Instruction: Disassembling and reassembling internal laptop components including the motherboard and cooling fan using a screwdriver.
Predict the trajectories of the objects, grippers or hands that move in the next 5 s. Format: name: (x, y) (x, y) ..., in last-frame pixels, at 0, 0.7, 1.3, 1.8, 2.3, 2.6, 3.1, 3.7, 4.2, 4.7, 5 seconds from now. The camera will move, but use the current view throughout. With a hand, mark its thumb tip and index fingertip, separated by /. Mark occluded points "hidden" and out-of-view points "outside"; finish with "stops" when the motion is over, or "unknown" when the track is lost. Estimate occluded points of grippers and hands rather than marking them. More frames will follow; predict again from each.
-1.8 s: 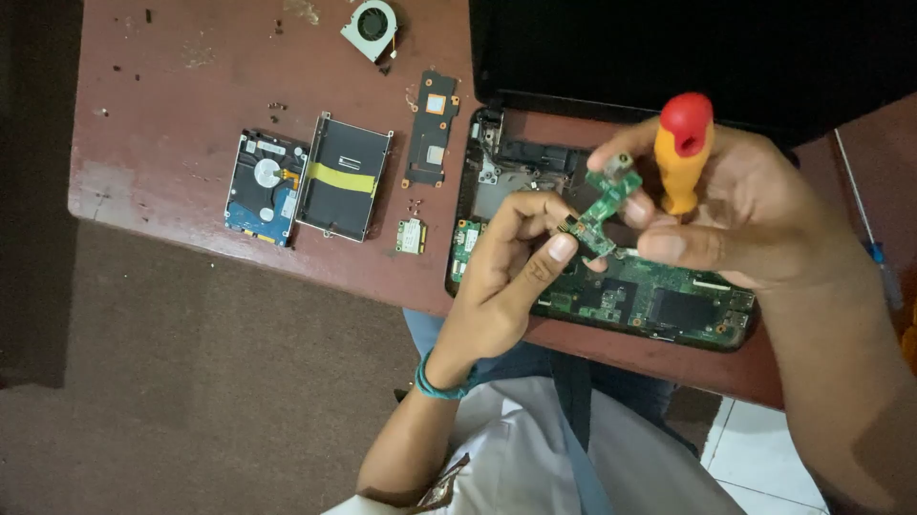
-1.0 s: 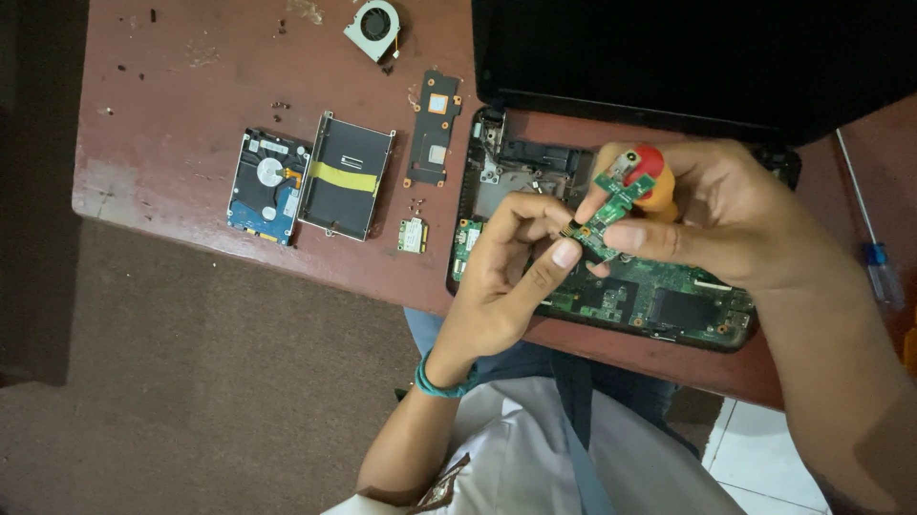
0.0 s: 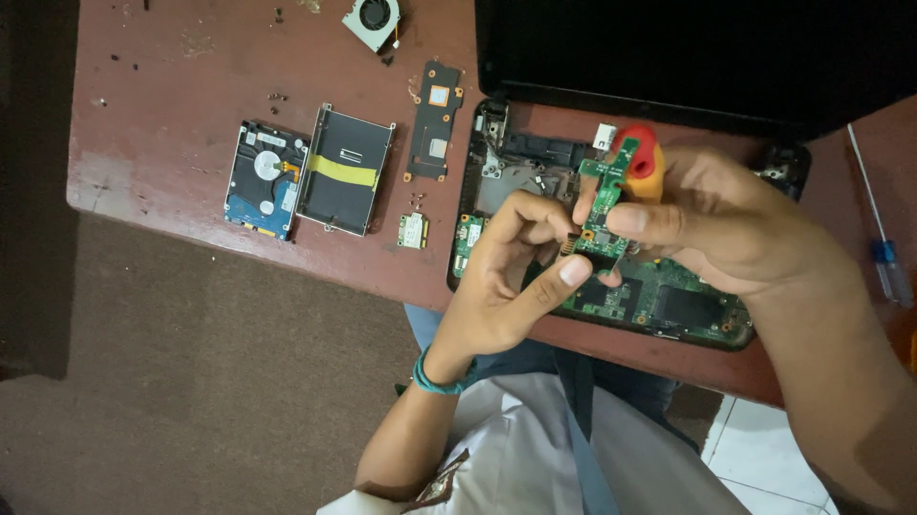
yellow screwdriver with red cap: (643, 169) (651, 202) (615, 221) (654, 165) (680, 164) (683, 170) (675, 179) (646, 184) (673, 162) (678, 177) (687, 168)
small green circuit board with power jack: (605, 203) (586, 222) (544, 207) (560, 208) (558, 208) (560, 216) (560, 218) (575, 224) (570, 216) stops
left hand: (582, 263)/(567, 244) (580, 236)/(557, 200) (541, 229)/(526, 183) (529, 206)/(518, 175) (516, 209)/(498, 164) (520, 210)/(503, 170) (523, 212)/(503, 181) (549, 223)/(525, 202) (533, 214)/(510, 193) (530, 216)/(507, 192) (544, 227)/(496, 149)
right hand: (616, 221)/(576, 212) (589, 246)/(585, 221) (553, 208)/(577, 182) (601, 208)/(586, 167) (620, 207)/(608, 183) (625, 213)/(615, 207) (623, 226)/(609, 201) (603, 228)/(603, 225) (622, 192)/(603, 197) (624, 219)/(608, 204) (630, 213)/(615, 201)

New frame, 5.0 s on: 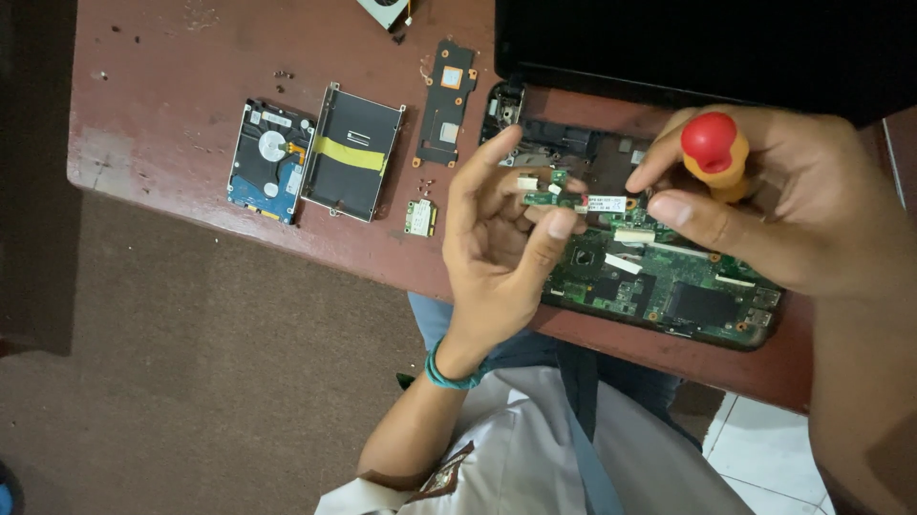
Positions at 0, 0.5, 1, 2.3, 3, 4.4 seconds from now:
yellow screwdriver with red cap: (718, 157) (710, 163) (724, 127) (613, 215) (609, 222) (580, 205)
small green circuit board with power jack: (590, 205) (590, 204) (614, 154) (540, 196) (539, 177) (536, 161)
left hand: (563, 216)/(514, 133) (578, 219)/(526, 134) (516, 203)/(473, 154) (510, 202)/(458, 169) (508, 197)/(457, 176) (503, 201)/(505, 138)
right hand: (654, 204)/(638, 191) (648, 211)/(636, 190) (656, 168)/(642, 154) (583, 251)/(568, 194) (599, 219)/(583, 183) (595, 200)/(568, 175)

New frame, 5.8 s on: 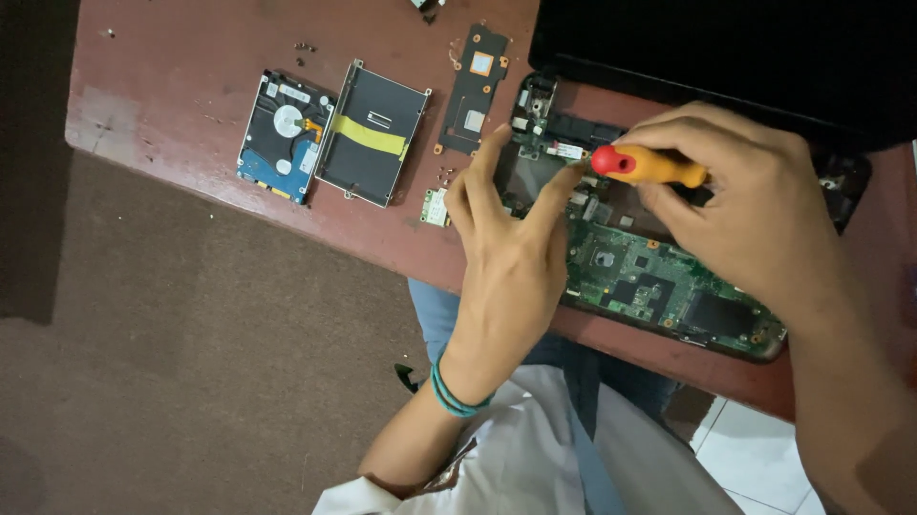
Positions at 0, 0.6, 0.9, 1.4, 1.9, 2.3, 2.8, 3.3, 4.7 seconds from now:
yellow screwdriver with red cap: (652, 166) (633, 179) (631, 183) (664, 159) (747, 141) (753, 121) (744, 134) (853, 133) (883, 146)
left hand: (534, 207)/(583, 167) (541, 212)/(580, 169) (548, 202)/(558, 181) (549, 224)/(552, 189) (307, 113)/(297, 86) outside outside (442, 125)/(450, 126) (572, 218)/(571, 214)
right hand: (631, 167)/(623, 140) (609, 179)/(597, 152) (618, 190)/(598, 158) (630, 169)/(632, 127) (768, 117)/(682, 138) (758, 119)/(680, 124) (748, 129)/(674, 135) (789, 153)/(783, 130) (801, 176)/(785, 152)

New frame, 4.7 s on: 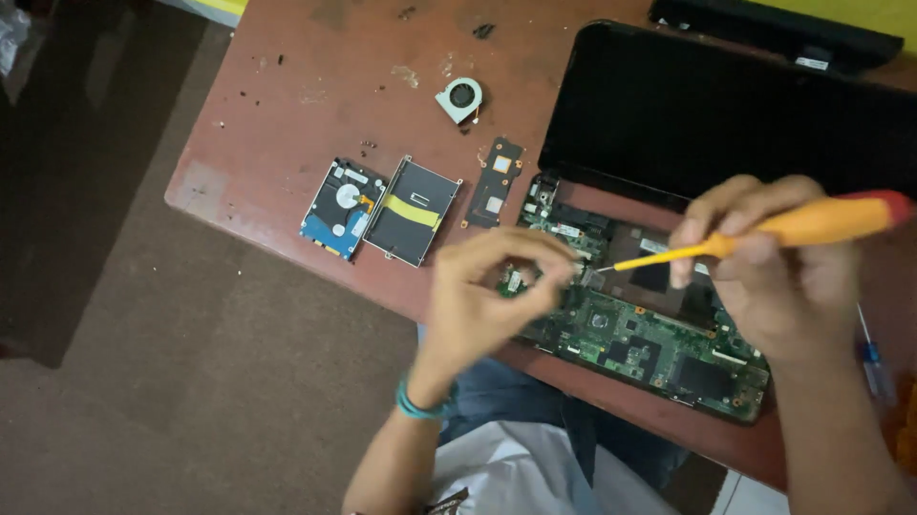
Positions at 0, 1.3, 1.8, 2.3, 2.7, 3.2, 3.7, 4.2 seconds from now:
yellow screwdriver with red cap: (781, 232) (772, 250) (689, 228) (664, 222) (628, 224) (608, 192) stops
tiny black screw: (583, 266) (587, 277) (576, 235) (569, 232) hidden hidden hidden hidden
left hand: (573, 274)/(572, 271) (596, 292)/(596, 264) (585, 281)/(576, 240) (586, 281)/(573, 242) (577, 274)/(558, 246) (592, 236)/(586, 222) (600, 229)/(590, 208) (593, 227)/(598, 215)
right hand: (732, 250)/(721, 234) (742, 280)/(729, 245) (634, 240)/(649, 218) (615, 234)/(630, 213) (568, 256)/(601, 224) (640, 186)/(606, 133) (624, 208)/(608, 137) (609, 201)/(591, 160)

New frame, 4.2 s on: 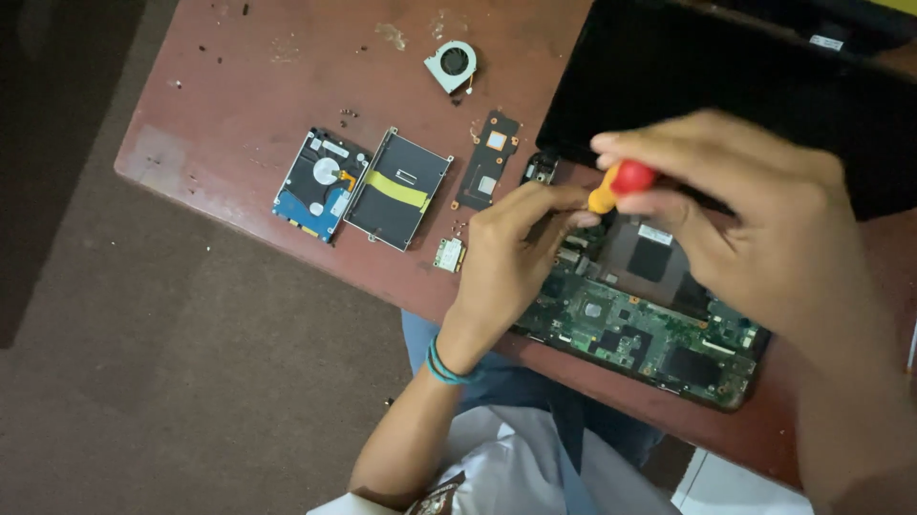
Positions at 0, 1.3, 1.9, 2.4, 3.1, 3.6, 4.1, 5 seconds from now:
yellow screwdriver with red cap: (616, 187) (615, 197) (617, 199) (608, 206) (816, 198) (828, 333) (818, 379) (739, 392)
tiny black screw: hidden hidden hidden hidden hidden (576, 257) (553, 296) (541, 264)
left hand: (589, 215)/(595, 203) (545, 234)/(595, 198) (558, 216)/(591, 201) (337, 132)/(377, 53) (393, 98)/(362, 138) (559, 260)/(554, 236) (543, 279)/(526, 263) (534, 271)/(516, 230)
right hand: (613, 191)/(596, 145) (610, 207)/(588, 169) (566, 232)/(614, 179) (602, 244)/(591, 188) (745, 226)/(810, 124) (780, 373)/(770, 291) (826, 466)/(826, 381) (765, 474)/(758, 444)

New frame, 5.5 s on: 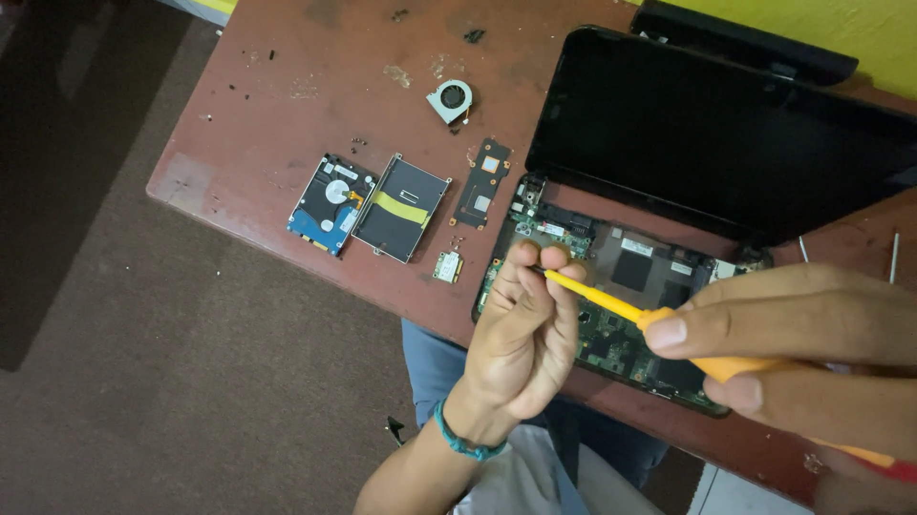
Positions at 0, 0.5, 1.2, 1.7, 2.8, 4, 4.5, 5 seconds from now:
yellow screwdriver with red cap: (709, 358) (762, 290) (623, 218) (623, 218) (611, 228) (606, 231) (616, 236) (604, 250)
tiny black screw: (534, 267) (585, 253) (567, 245) (567, 246) hidden hidden hidden hidden
left hand: (539, 279)/(529, 257) (568, 282)/(559, 250) (565, 271)/(558, 239) (566, 273)/(560, 240) (580, 246)/(593, 241) (582, 250)/(590, 228) (584, 256)/(607, 226) (567, 252)/(594, 231)
right hand: (739, 421)/(721, 397) (783, 349)/(808, 271) (604, 251)/(615, 199) (601, 249)/(613, 199) (593, 264)/(600, 202) (580, 240)/(651, 238) (577, 268)/(657, 261) (630, 260)/(596, 236)

